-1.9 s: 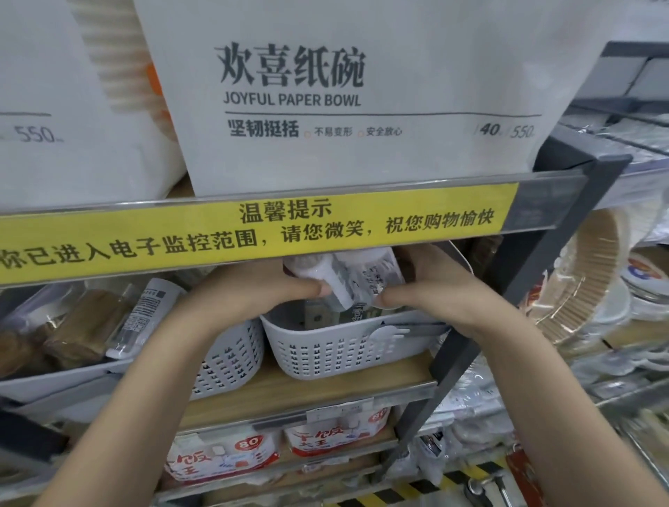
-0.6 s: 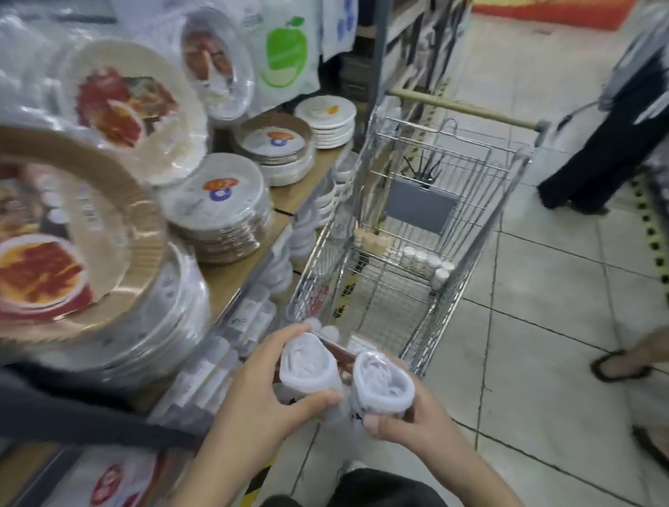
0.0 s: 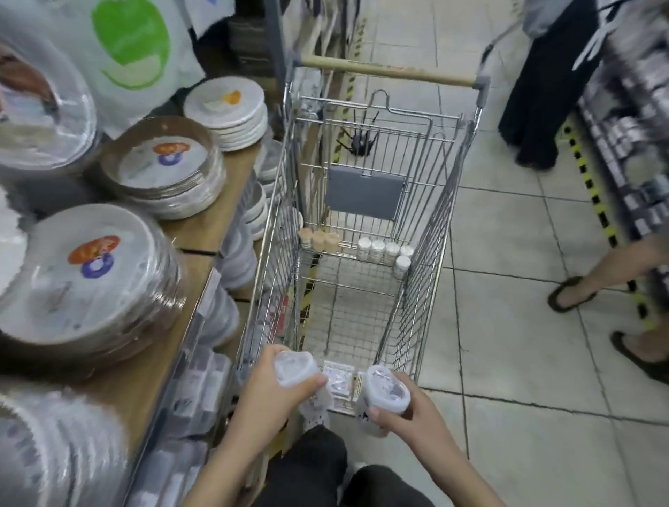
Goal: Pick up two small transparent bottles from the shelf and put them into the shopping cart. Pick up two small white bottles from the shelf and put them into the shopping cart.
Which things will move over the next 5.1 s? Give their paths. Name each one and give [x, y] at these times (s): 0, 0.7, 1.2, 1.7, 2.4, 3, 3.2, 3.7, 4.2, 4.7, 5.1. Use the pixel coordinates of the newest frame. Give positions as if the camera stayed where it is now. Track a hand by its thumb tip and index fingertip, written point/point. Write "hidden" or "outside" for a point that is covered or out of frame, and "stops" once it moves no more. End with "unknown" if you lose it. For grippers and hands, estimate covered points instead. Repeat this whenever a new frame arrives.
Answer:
clear heart-shaped floss pick bottle: [300, 378] [337, 334] [359, 347] stops
clear heart-shaped floss pick bottle: [383, 396] [378, 355] [374, 365] [377, 364] [376, 352] hidden hidden hidden hidden hidden hidden
left hand: [324, 372]/[298, 350] [346, 343]/[336, 322] [365, 357]/[358, 335] [358, 348]/[359, 341] [339, 335]/[339, 331] [275, 388]/[277, 370] outside unknown
right hand: [367, 415]/[370, 377] [372, 356]/[380, 336] [374, 364]/[378, 347] [373, 361]/[381, 345] [372, 342]/[380, 327] [355, 386]/[346, 365] [338, 462]/[325, 438] outside unknown

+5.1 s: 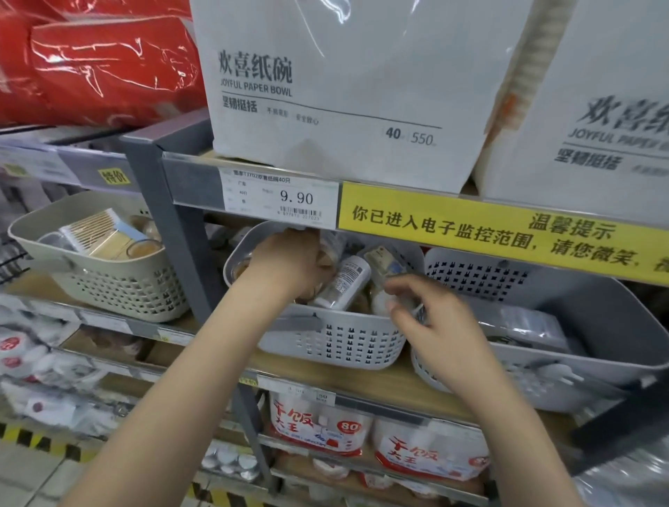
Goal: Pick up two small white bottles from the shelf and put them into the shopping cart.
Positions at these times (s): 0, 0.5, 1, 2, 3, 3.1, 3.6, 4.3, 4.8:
white-lidded toothpick bottle: [282, 264] [268, 254] [251, 271] [330, 313] outside outside outside outside outside
white-lidded toothpick bottle: hidden hidden hidden [417, 346] outside outside outside outside outside
left hand: [328, 262]/[309, 248] [274, 237]/[262, 228] [264, 274]/[243, 226] [341, 348]/[327, 278] outside outside outside outside outside
right hand: [387, 300]/[376, 279] [309, 267]/[308, 249] [285, 273]/[296, 259] [388, 357]/[436, 314] outside outside outside outside outside

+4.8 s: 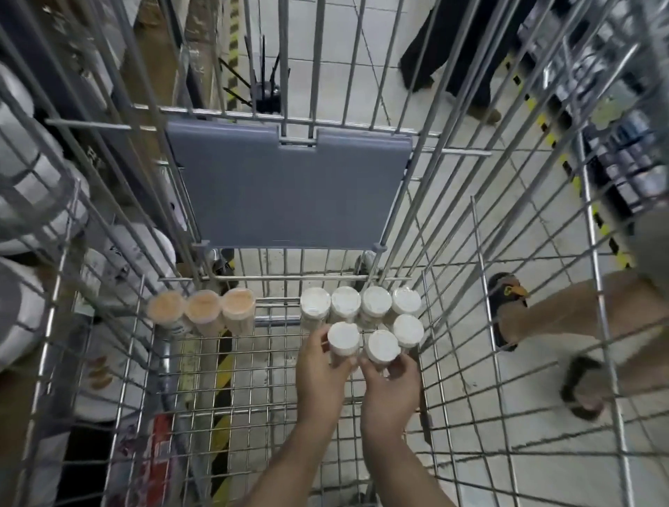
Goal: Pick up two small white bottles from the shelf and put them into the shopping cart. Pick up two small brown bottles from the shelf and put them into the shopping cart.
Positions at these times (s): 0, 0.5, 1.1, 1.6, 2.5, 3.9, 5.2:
left hand: [355, 358]/[338, 328] [353, 353]/[341, 325] [316, 393]/[298, 359] unknown
right hand: [360, 359]/[391, 349] [364, 354]/[388, 344] [390, 368]/[396, 372] unknown

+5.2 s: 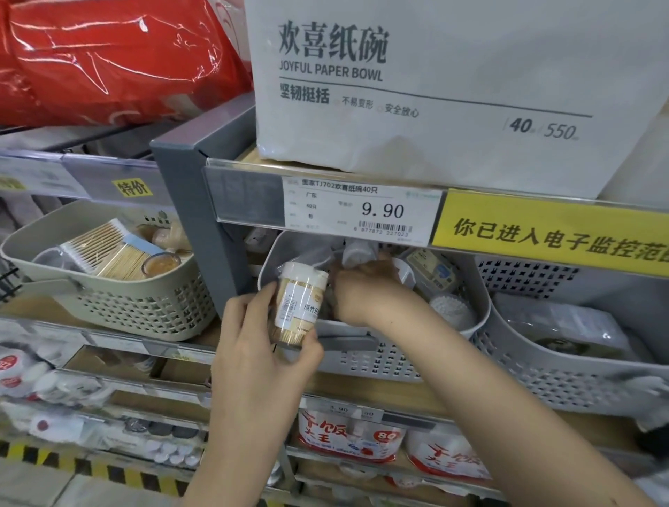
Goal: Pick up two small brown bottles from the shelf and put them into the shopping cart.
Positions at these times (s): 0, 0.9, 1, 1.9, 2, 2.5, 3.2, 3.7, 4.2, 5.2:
white-lidded toothpick bottle: [299, 304] [265, 324] [262, 324] outside outside outside outside outside outside outside
brown toothpick bottle: hidden [315, 277] [326, 282] hidden hidden hidden outside outside outside outside
left hand: [315, 334]/[286, 280] [294, 349]/[260, 295] [290, 349]/[264, 295] outside outside outside outside outside outside outside
right hand: [336, 297]/[339, 286] [310, 308]/[315, 258] [320, 313]/[329, 258] unknown

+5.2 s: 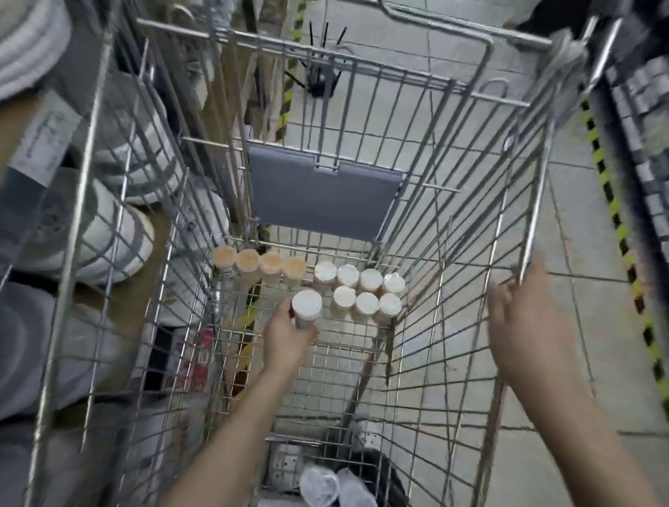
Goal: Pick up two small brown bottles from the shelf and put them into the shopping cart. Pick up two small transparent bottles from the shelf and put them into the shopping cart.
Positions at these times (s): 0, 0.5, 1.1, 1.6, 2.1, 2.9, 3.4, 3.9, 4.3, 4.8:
white-lidded toothpick bottle: [306, 310] [316, 297] stops
left hand: [321, 329]/[305, 298] [323, 311]/[315, 290] [326, 313]/[322, 296] [244, 501]/[243, 462] unknown
right hand: [502, 281]/[530, 251] [490, 286]/[534, 242] [486, 286]/[528, 240] [472, 375]/[513, 303] outside unknown

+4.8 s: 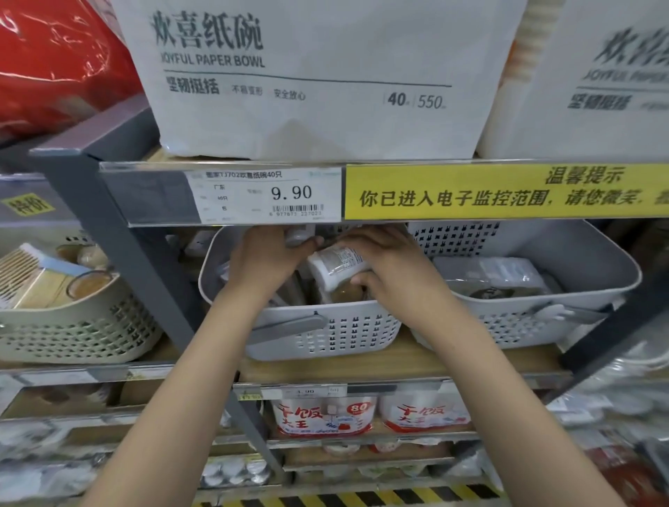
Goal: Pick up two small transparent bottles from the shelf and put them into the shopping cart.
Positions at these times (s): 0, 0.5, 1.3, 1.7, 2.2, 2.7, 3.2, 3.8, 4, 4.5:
clear heart-shaped floss pick bottle: [299, 235] [293, 240] outside outside outside outside outside outside stops
clear heart-shaped floss pick bottle: [340, 263] [381, 280] outside outside outside outside outside outside outside outside
left hand: [319, 235]/[295, 223] [304, 255]/[287, 224] outside outside outside outside outside outside outside outside
right hand: [358, 285]/[343, 246] [394, 299]/[399, 257] outside outside outside outside outside outside outside outside

